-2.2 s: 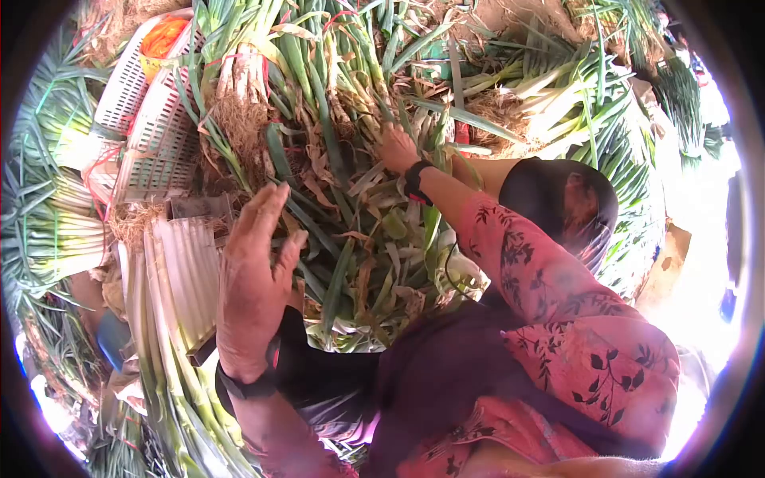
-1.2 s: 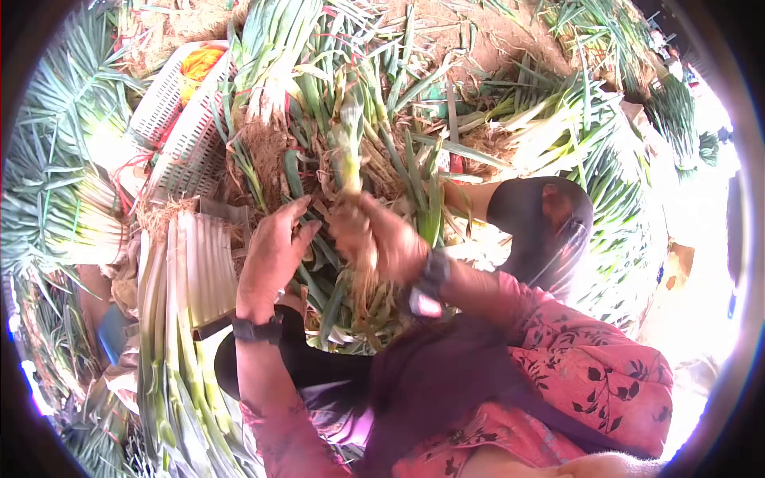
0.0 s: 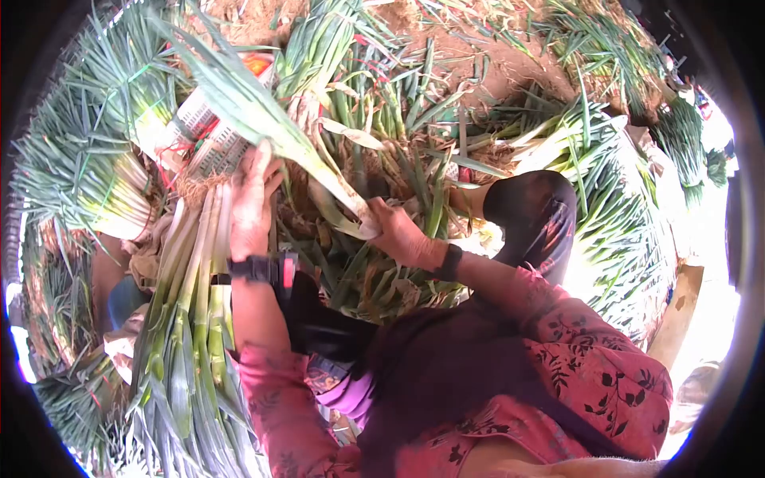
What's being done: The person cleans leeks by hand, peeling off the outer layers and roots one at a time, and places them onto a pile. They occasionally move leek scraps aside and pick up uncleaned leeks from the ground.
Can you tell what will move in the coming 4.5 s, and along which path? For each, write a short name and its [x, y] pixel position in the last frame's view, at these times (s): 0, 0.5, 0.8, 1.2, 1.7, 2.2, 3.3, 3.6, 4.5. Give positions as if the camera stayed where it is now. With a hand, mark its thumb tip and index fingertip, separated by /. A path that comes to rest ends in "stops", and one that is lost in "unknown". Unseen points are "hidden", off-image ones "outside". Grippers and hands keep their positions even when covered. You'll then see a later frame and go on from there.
leek with green leaves: [296, 146] [276, 180] [284, 180] [256, 184] [281, 182] [246, 177] [222, 196] [242, 180] [243, 169]
left hand: [259, 148]/[256, 143] [241, 153]/[242, 144] [258, 156]/[257, 147] [215, 163]/[239, 144] [250, 150]/[265, 132] [214, 157]/[219, 145] [192, 169]/[192, 168] [234, 151]/[234, 155] [250, 146]/[249, 154]
right hand: [365, 236]/[365, 209] [291, 192]/[291, 174] [307, 195]/[297, 184] [392, 262]/[389, 254] [332, 223]/[331, 207] [339, 237]/[342, 227] [370, 255]/[366, 247] [334, 229]/[336, 220] [338, 236]/[330, 224]

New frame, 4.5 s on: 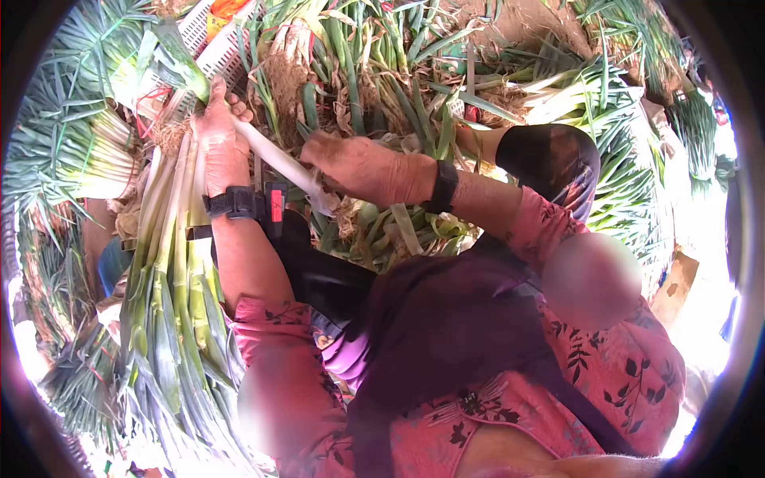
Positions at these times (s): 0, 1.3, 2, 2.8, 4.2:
leek with green leaves: [218, 105] [147, 145] [217, 112] [89, 249] [146, 248]
left hand: [223, 78]/[222, 86] [134, 122]/[145, 112] [182, 93]/[188, 88] [87, 281]/[64, 261] [156, 248]/[135, 236]
right hand: [329, 178]/[319, 164] [391, 257]/[397, 244] [341, 213]/[344, 188] [369, 119]/[366, 105] [160, 198]/[155, 195]

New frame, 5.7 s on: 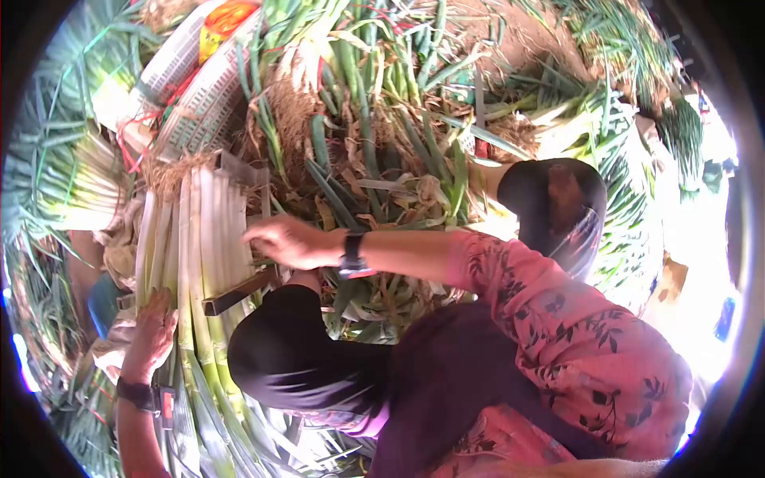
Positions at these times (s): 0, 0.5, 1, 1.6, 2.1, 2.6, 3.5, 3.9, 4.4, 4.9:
leek with green leaves: hidden hidden [414, 81] [407, 75] [406, 60] [407, 52] [307, 175] [300, 173] [302, 165] [221, 181]
loose green leek leaf: hidden [364, 287] [399, 261] [399, 261] [399, 261] [399, 261] hidden hidden hidden hidden
left hand: [170, 318]/[165, 292] [382, 143]/[370, 121] [390, 168]/[383, 141] [399, 194]/[395, 158] [407, 190]/[402, 156] [383, 187]/[375, 157] [257, 131]/[265, 123] [256, 146]/[238, 130] [262, 160]/[250, 142] [163, 182]/[151, 157]
right hand: [262, 244]/[246, 242] [384, 298]/[381, 296] [393, 107]/[397, 107] [411, 116]/[418, 118] [408, 96]/[402, 99] [417, 77]/[398, 89] [377, 309]/[378, 288] [348, 200]/[343, 171] [336, 166]/[324, 153] [431, 204]/[422, 191]

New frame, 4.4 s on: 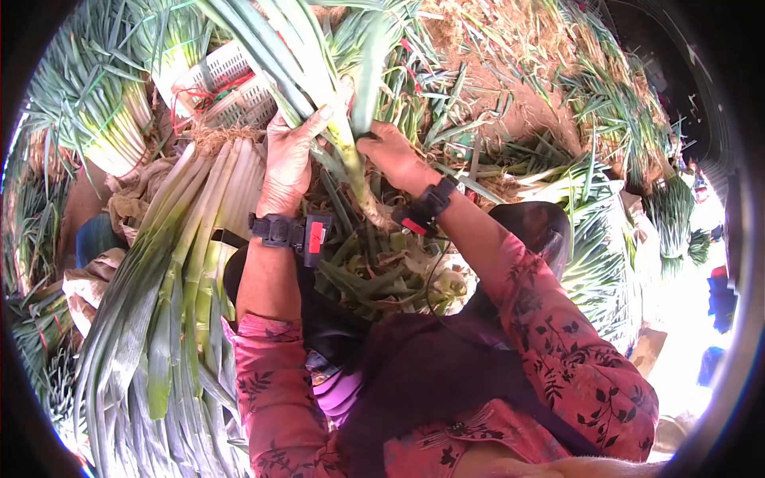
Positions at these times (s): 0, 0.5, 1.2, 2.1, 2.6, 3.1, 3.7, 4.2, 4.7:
leek with green leaves: [339, 134] [294, 115] [318, 120] [317, 123] [293, 126] [339, 109] [362, 121] [362, 109] [302, 104]
left hand: [325, 111]/[320, 101] [263, 97]/[257, 83] [301, 102]/[289, 89] [293, 102]/[290, 103] [270, 95]/[257, 87] [336, 98]/[329, 75] [274, 44]/[277, 56] [411, 114]/[397, 114] [305, 83]/[310, 84]
right hand: [358, 147]/[352, 139] [418, 222]/[413, 212] [358, 160]/[360, 143] [375, 190]/[365, 174] [392, 278]/[387, 274] [371, 218]/[365, 199] [402, 227]/[413, 211] [403, 212]/[412, 191] [365, 223]/[373, 210]

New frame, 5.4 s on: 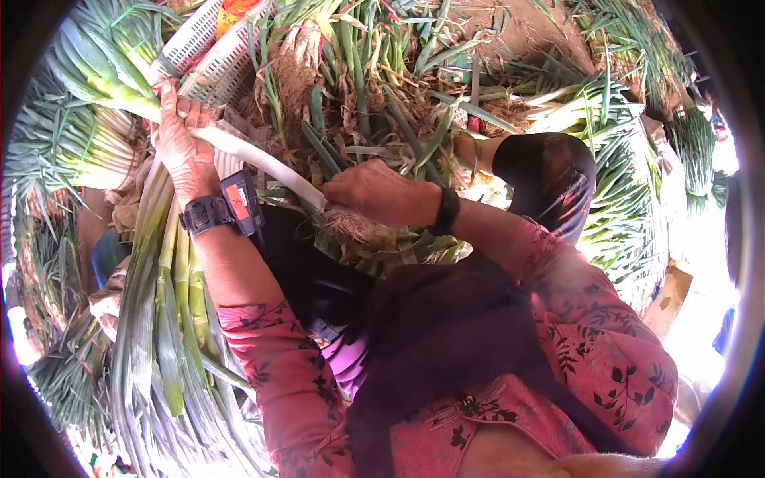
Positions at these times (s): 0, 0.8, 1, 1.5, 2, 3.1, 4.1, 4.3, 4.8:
leek with green leaves: [167, 115] [163, 121] [144, 127] [137, 179] [130, 153] [96, 177] [151, 235] stops
left hand: [169, 85]/[170, 85] [184, 120]/[184, 116] [164, 103]/[171, 117] [156, 158]/[155, 152] [127, 139]/[139, 134] [52, 193]/[73, 166] [150, 298]/[121, 272] [157, 297]/[131, 278] [164, 303]/[140, 271]
right hand: [338, 210]/[341, 196] [344, 201]/[339, 195] [336, 192]/[326, 183] [456, 216]/[445, 203] [333, 193]/[320, 188] [269, 126]/[263, 107] [159, 197]/[167, 191] [169, 187]/[174, 181] [159, 196]/[166, 190]

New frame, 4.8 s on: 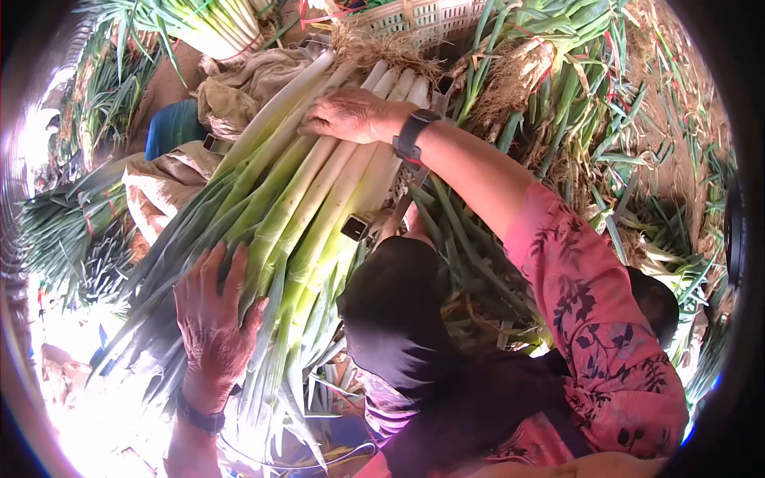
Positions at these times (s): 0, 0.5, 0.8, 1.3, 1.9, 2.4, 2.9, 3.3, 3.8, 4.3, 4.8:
leek with green leaves: [265, 179] [265, 179] [265, 179] [265, 179] [265, 179] [284, 179] [271, 177] stops
left hand: [261, 302]/[240, 248] [262, 303]/[232, 229] [275, 295]/[248, 223] [268, 284]/[249, 217] [287, 258]/[251, 191] [288, 260]/[262, 193] [299, 258]/[277, 199] [284, 294]/[264, 217] [241, 182]/[242, 161] [249, 188]/[256, 173] [251, 171]/[250, 170]
right hand: [303, 130]/[312, 123] [322, 130]/[329, 126] [338, 98]/[352, 94] [306, 114]/[307, 111] [330, 110]/[335, 110] [349, 97]/[344, 99] [340, 102]/[344, 102] [331, 104]/[340, 105] [348, 107]/[342, 99] [334, 93]/[329, 91] [332, 101]/[333, 103]

